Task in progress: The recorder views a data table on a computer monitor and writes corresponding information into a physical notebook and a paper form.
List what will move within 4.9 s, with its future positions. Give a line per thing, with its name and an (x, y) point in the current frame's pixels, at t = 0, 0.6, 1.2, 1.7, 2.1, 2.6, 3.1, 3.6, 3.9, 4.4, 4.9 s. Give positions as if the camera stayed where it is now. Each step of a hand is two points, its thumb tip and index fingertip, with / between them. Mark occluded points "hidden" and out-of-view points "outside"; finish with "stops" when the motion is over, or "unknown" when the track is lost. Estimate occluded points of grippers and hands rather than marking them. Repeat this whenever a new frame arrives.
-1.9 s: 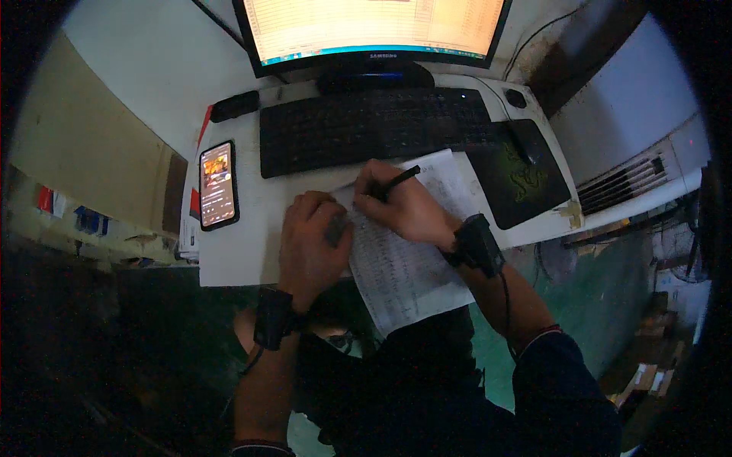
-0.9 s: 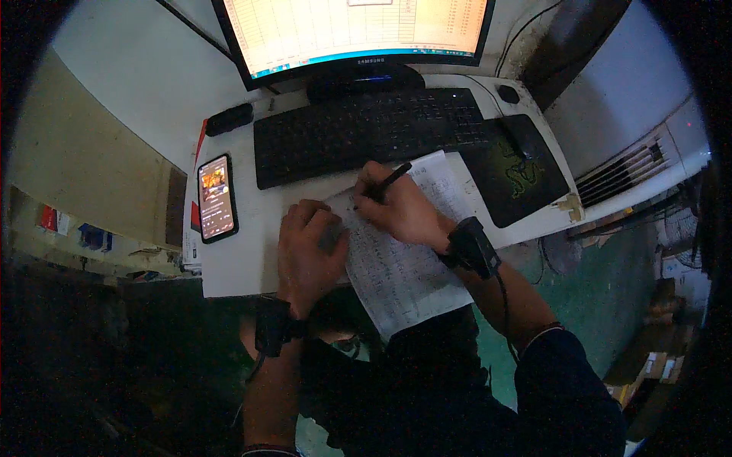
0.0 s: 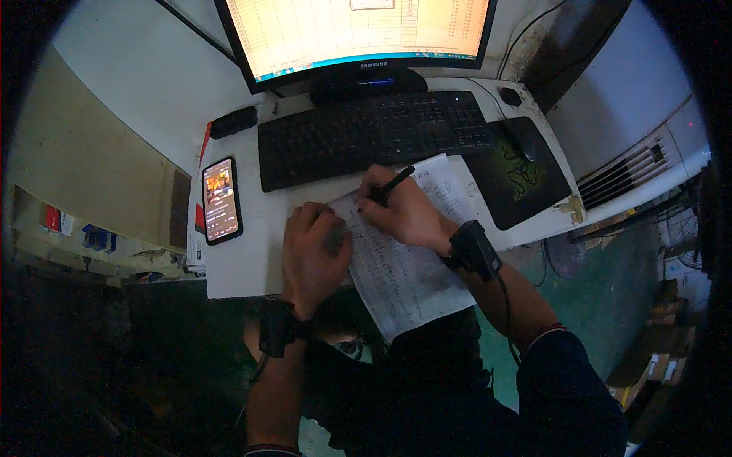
black pen: (391, 185) (390, 183) (431, 172) (431, 177) (429, 175) (431, 174) (431, 171) (502, 205) (490, 272) (492, 278) (478, 284)
printed paper form: (403, 250) (403, 250) (403, 250) (403, 250) (403, 250) (403, 250) (403, 250) (403, 244) (403, 244) (400, 278) (387, 267)
right hand: (362, 204)/(366, 197) (366, 200)/(369, 193) (406, 184)/(410, 180) (403, 195)/(407, 187) (405, 192)/(407, 186) (409, 191)/(410, 185) (407, 185)/(412, 183) (483, 205)/(479, 223) (483, 276)/(478, 268) (473, 295)/(463, 291) (471, 295)/(465, 275)

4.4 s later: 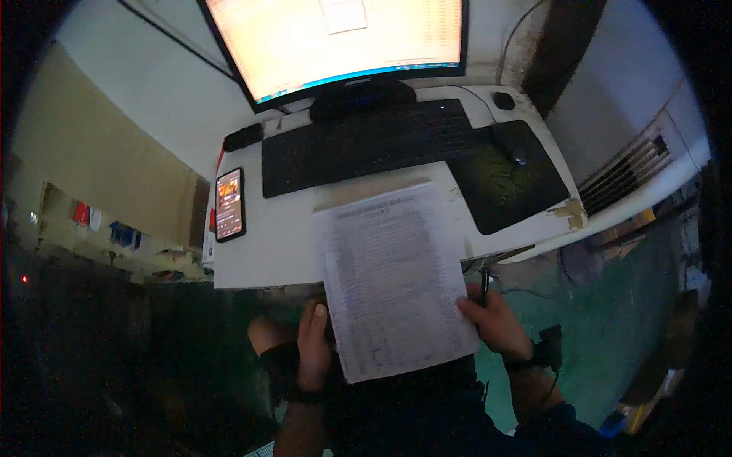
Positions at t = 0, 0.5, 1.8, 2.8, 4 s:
black pen: (485, 286) (468, 291) (440, 205) stops
printed paper form: (395, 282) (378, 271) (348, 230) stops
left hand: (326, 311)/(322, 299) (333, 311)/(327, 281) (290, 209)/(286, 204) stops
right hand: (459, 301)/(452, 297) (452, 300)/(449, 280) (497, 160)/(500, 131) stops

